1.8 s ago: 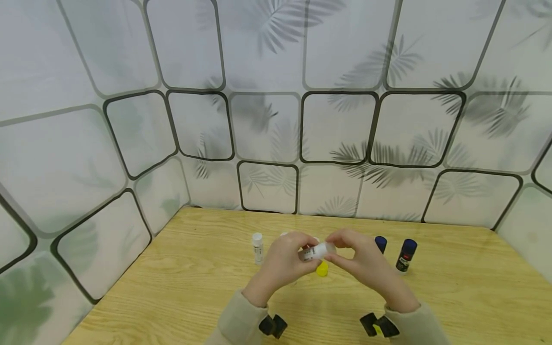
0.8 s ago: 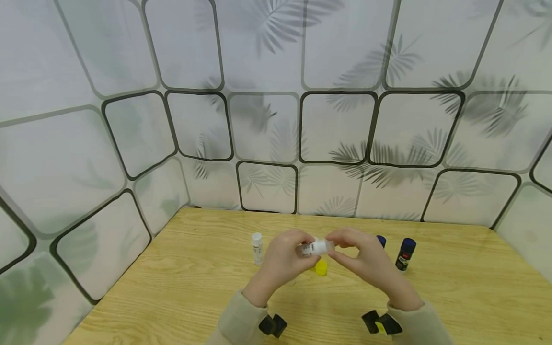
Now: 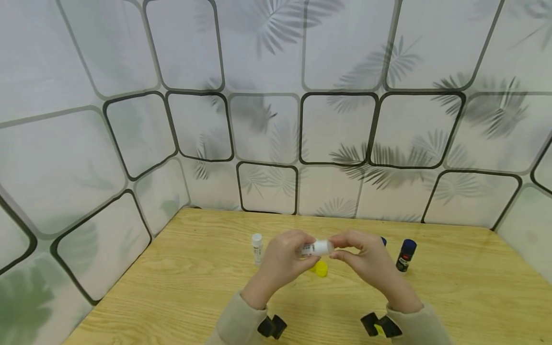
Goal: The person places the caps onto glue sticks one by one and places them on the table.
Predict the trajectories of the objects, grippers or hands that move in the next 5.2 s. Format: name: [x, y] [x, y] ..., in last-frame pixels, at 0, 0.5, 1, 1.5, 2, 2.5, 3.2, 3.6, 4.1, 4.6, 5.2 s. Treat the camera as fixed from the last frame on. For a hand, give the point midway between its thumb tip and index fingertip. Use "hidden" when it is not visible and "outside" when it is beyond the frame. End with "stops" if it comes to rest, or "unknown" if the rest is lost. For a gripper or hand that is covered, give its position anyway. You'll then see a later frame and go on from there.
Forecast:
white glue stick: [313, 249] [313, 250] [320, 256] [327, 265] [324, 263] [320, 258] [330, 251] [348, 243] [354, 246] [350, 254] [350, 255]
clear plastic cap: [326, 247] [325, 249] [328, 248] [331, 250] [326, 250] [321, 247] [331, 240] [351, 233] [356, 237] [350, 244] [351, 244]
left hand: [318, 250] [318, 251] [328, 258] [332, 261] [328, 260] [324, 257] [333, 249] [350, 243] [356, 245] [351, 252] [350, 252]
right hand: [328, 250] [328, 249] [329, 246] [330, 248] [334, 244] [360, 250] [374, 233] [380, 231] stops

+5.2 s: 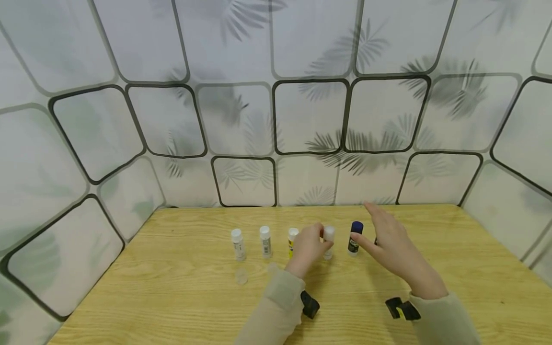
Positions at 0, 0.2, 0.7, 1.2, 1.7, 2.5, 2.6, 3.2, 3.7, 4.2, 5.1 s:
left hand: [329, 240] [329, 238] [329, 236] [329, 236] [327, 229] [321, 220] [319, 220] [302, 229] [298, 234] [296, 240] [297, 243]

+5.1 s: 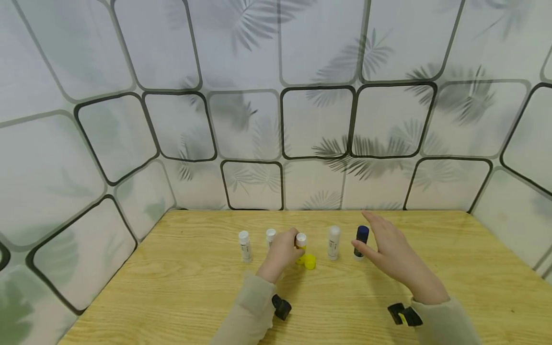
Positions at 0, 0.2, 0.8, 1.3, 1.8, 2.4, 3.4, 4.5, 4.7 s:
yellow glue stick: [301, 248] [301, 247] [301, 233] [295, 226] [290, 222] [289, 219] [298, 229] [301, 233] [301, 233]
left hand: [302, 245] [303, 243] [303, 230] [298, 222] [295, 218] [294, 217] [301, 229] [305, 234] [305, 235]
right hand: [356, 226] [356, 226] [353, 225] [345, 225] [323, 225] [307, 235] [305, 261] [309, 265] [310, 257]

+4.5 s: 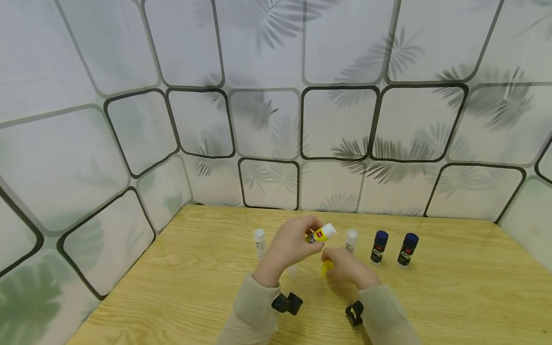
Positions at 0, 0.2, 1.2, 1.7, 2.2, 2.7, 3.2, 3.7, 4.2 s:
yellow cap: [327, 266] [329, 261] [343, 237] [347, 238] [344, 237] [342, 237] stops
right hand: [325, 267] [326, 260] [339, 237] [340, 236] [338, 237] [334, 238] [342, 235] stops

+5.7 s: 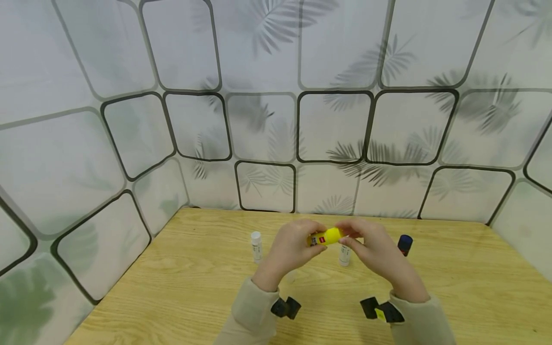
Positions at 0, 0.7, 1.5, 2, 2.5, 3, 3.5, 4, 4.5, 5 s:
yellow glue stick: [320, 239] [322, 240] [323, 240] [317, 239] [317, 247] [317, 255] stops
yellow cap: [332, 236] [336, 236] [335, 234] [324, 231] [320, 237] [319, 244] stops
left hand: [326, 238] [330, 240] [330, 240] [323, 238] [321, 244] [319, 249] stops

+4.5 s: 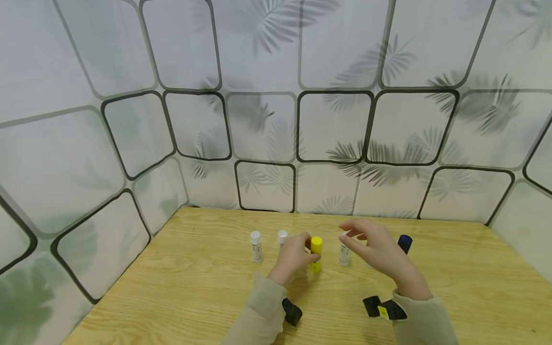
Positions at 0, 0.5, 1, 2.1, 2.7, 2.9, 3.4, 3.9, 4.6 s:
left hand: [317, 251] [317, 253] [317, 252] [319, 247] [325, 253] [325, 253] [326, 254] [327, 253] [323, 233]

